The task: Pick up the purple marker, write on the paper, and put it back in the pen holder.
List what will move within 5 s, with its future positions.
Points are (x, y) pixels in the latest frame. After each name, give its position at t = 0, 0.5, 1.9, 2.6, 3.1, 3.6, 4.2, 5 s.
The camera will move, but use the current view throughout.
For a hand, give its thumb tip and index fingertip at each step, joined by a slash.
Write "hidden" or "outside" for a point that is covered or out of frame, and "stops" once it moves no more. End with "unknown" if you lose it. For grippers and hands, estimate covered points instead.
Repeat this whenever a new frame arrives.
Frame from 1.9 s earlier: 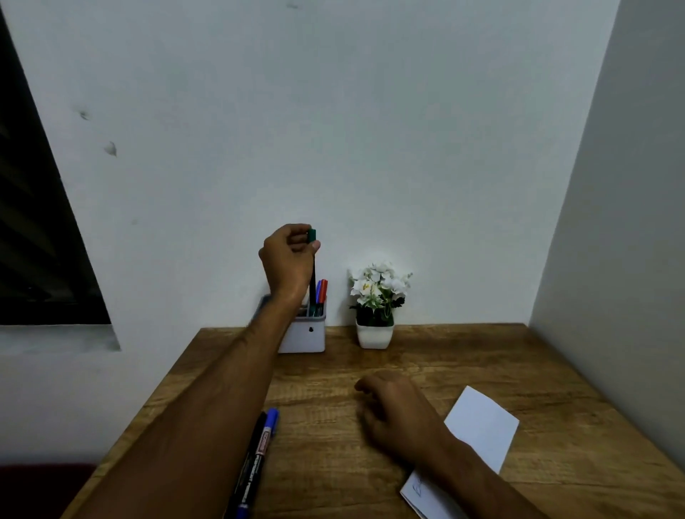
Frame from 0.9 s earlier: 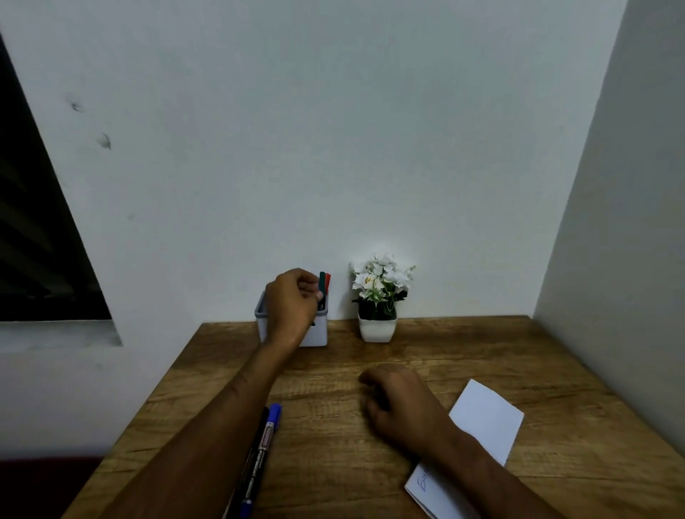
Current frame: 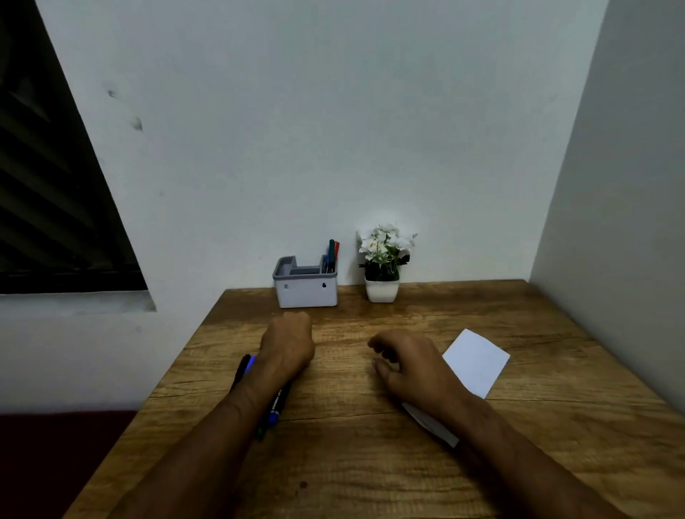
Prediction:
purple-blue marker: (280, 398) (374, 351) (496, 328) (470, 337) (463, 341) (468, 339) (471, 336) (472, 333)
purple-blue marker cap: (339, 327) (368, 311) (406, 342) stops
folded white paper: (463, 380) (463, 380) (463, 380) (454, 392) (453, 381) stops
left hand: (297, 343)/(302, 339) (363, 312)/(366, 306) (402, 336)/(397, 325) (425, 381)/(435, 350) stops
right hand: (373, 355)/(364, 335) (363, 336)/(364, 337) (465, 330)/(461, 314) (449, 354)/(447, 355) (444, 358)/(443, 360) (446, 357)/(446, 361) (449, 351)/(449, 356) (452, 349)/(451, 354)

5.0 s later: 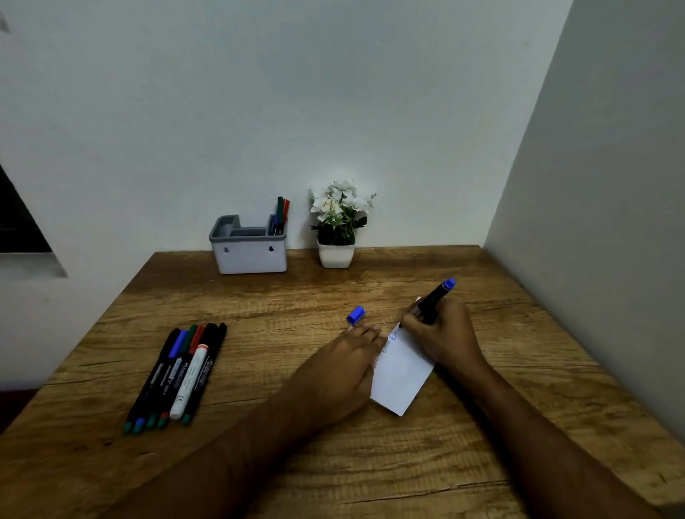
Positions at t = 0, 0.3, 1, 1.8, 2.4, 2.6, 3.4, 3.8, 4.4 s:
purple-blue marker: (428, 303) (435, 300) (437, 301) (403, 288) (385, 274) (380, 273) (269, 207) (251, 200) (256, 227)
purple-blue marker cap: (355, 315) (355, 315) (363, 312) (349, 257) (351, 254) (349, 252) (259, 177) (244, 170) (254, 211)
left hand: (373, 355)/(390, 322) (375, 351)/(389, 321) (358, 298)/(366, 290) (349, 254)/(347, 253) (349, 249)/(345, 247) (346, 249)/(342, 245) (274, 200)/(258, 169) (254, 192)/(243, 165) (266, 228)/(251, 209)
right hand: (407, 319)/(405, 324) (412, 310)/(410, 317) (423, 296)/(419, 289) (396, 291)/(399, 285) (376, 276)/(378, 274) (369, 271)/(371, 274) (314, 281)/(317, 268) (306, 279)/(304, 269) (305, 285)/(299, 276)

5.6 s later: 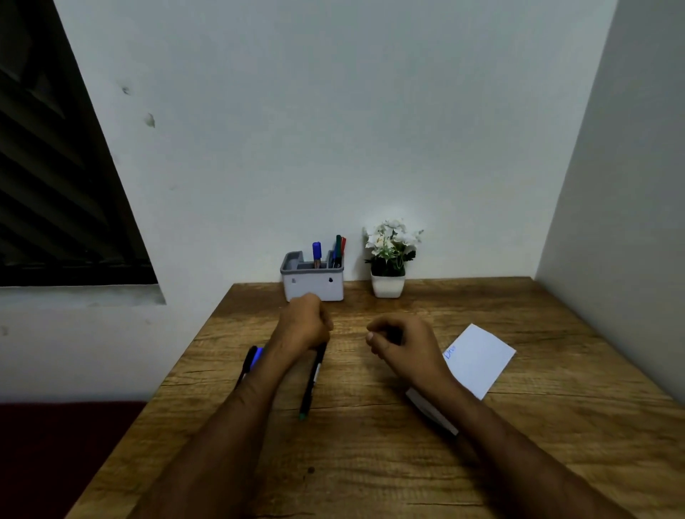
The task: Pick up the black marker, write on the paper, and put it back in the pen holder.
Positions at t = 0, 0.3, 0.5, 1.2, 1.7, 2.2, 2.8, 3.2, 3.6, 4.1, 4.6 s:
black marker with green end: (314, 377) (378, 352) (396, 351) (443, 343) (486, 329) (508, 324) (482, 324) stops
slim black marker cap: (355, 325) (372, 318) (388, 316) (395, 339) (398, 337) stops
folded white paper: (466, 375) (466, 375) (466, 375) (466, 375) (466, 375) (459, 383) stops
left hand: (325, 333)/(330, 328) (371, 309)/(370, 303) (393, 304)/(388, 306) (410, 325)/(402, 322) (415, 323)/(429, 315) (430, 369)/(443, 344) stops
right hand: (369, 333)/(365, 327) (368, 331)/(372, 338) (382, 328)/(386, 333) (431, 322)/(427, 333) (475, 320)/(461, 304) (479, 334)/(475, 331) (458, 339)/(457, 342) (457, 340)/(454, 343) (458, 339)/(457, 344) (460, 337)/(458, 342) (462, 334)/(459, 340)

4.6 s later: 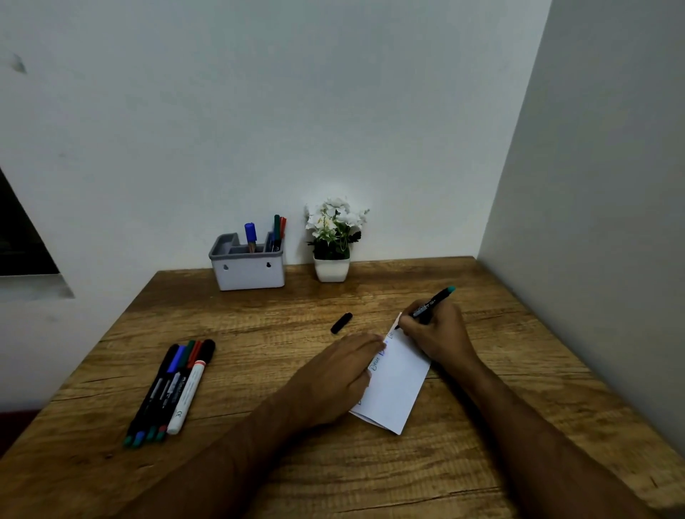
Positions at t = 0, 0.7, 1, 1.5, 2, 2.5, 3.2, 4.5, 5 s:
black marker with green end: (426, 307) (431, 301) (423, 300) (411, 297) (393, 297) (389, 294) (287, 247) (271, 222) (273, 234)
slim black marker cap: (341, 323) (348, 318) (351, 315) (341, 306) (341, 279) (361, 283) (275, 212) (266, 200) (273, 222)
left hand: (369, 360)/(386, 331) (360, 337)/(372, 318) (346, 314)/(349, 312) (337, 293)/(340, 284) (337, 278)/(337, 275) (354, 278)/(353, 278) (280, 219)/(271, 200) (270, 209)/(266, 192) (258, 221)/(254, 207)
right hand: (405, 319)/(402, 325) (416, 293)/(406, 295) (406, 291)/(400, 291) (401, 294)/(398, 287) (382, 296)/(380, 286) (382, 290)/(376, 291) (332, 315)/(326, 300) (311, 298)/(303, 295) (305, 303)/(295, 296)

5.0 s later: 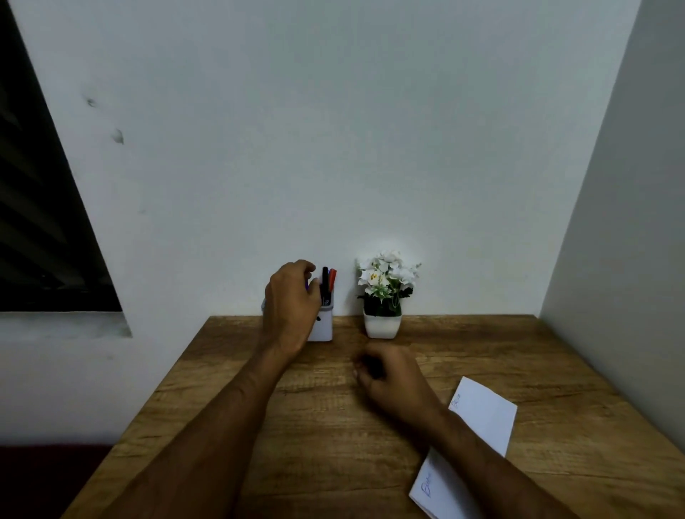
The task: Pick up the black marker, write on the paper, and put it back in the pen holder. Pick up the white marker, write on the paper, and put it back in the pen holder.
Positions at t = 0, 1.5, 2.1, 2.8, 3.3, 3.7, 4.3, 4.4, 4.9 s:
white marker: hidden (368, 395) (418, 390) (499, 384) (544, 350) (504, 357) (486, 366) stops
thick black marker cap: hidden (353, 349) (387, 354) hidden hidden (378, 393) stops
folded white paper: (472, 439) (472, 439) (472, 439) (472, 439) (472, 439) (461, 457) (457, 463) stops
left hand: (314, 278)/(310, 264) (349, 344)/(350, 336) (384, 356)/(393, 348) (381, 366)/(372, 373) (391, 377)/(395, 369) (447, 427)/(456, 404) stops
right hand: (358, 367)/(348, 358) (353, 370)/(352, 388) (405, 366)/(402, 394) (481, 358)/(475, 342) (502, 349)/(493, 350) (477, 368)/(479, 370) (468, 383)/(469, 380) stops

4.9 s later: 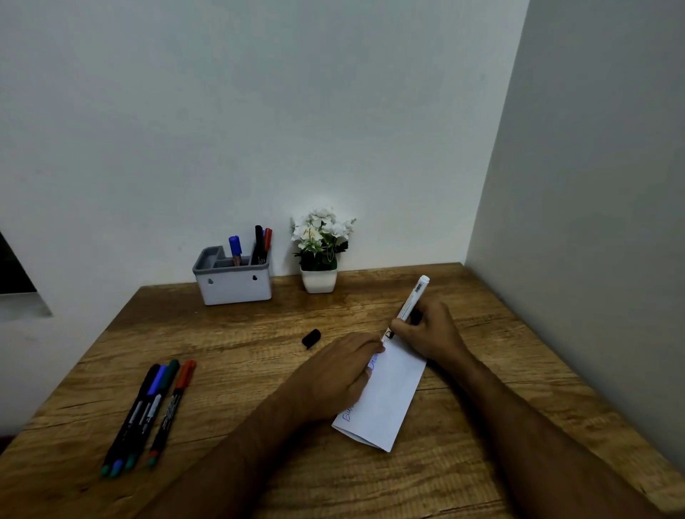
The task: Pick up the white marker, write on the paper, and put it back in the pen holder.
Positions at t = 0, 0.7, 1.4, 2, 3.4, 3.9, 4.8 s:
white marker: (408, 306) (414, 302) (423, 291) (397, 290) (347, 312) (348, 312) (270, 289)
thick black marker cap: (310, 338) (310, 338) (310, 338) hidden (321, 294) (324, 297) (255, 260)
left hand: (370, 361)/(382, 337) (371, 361)/(383, 337) (372, 351)/(380, 332) (310, 332)/(322, 321) (311, 287)/(310, 281) (315, 295)/(314, 289) (267, 271)/(249, 254)
right hand: (393, 321)/(395, 318) (398, 316)/(402, 314) (403, 302)/(402, 304) (396, 285)/(381, 283) (353, 319)/(355, 317) (356, 316)/(354, 318) (293, 311)/(295, 302)

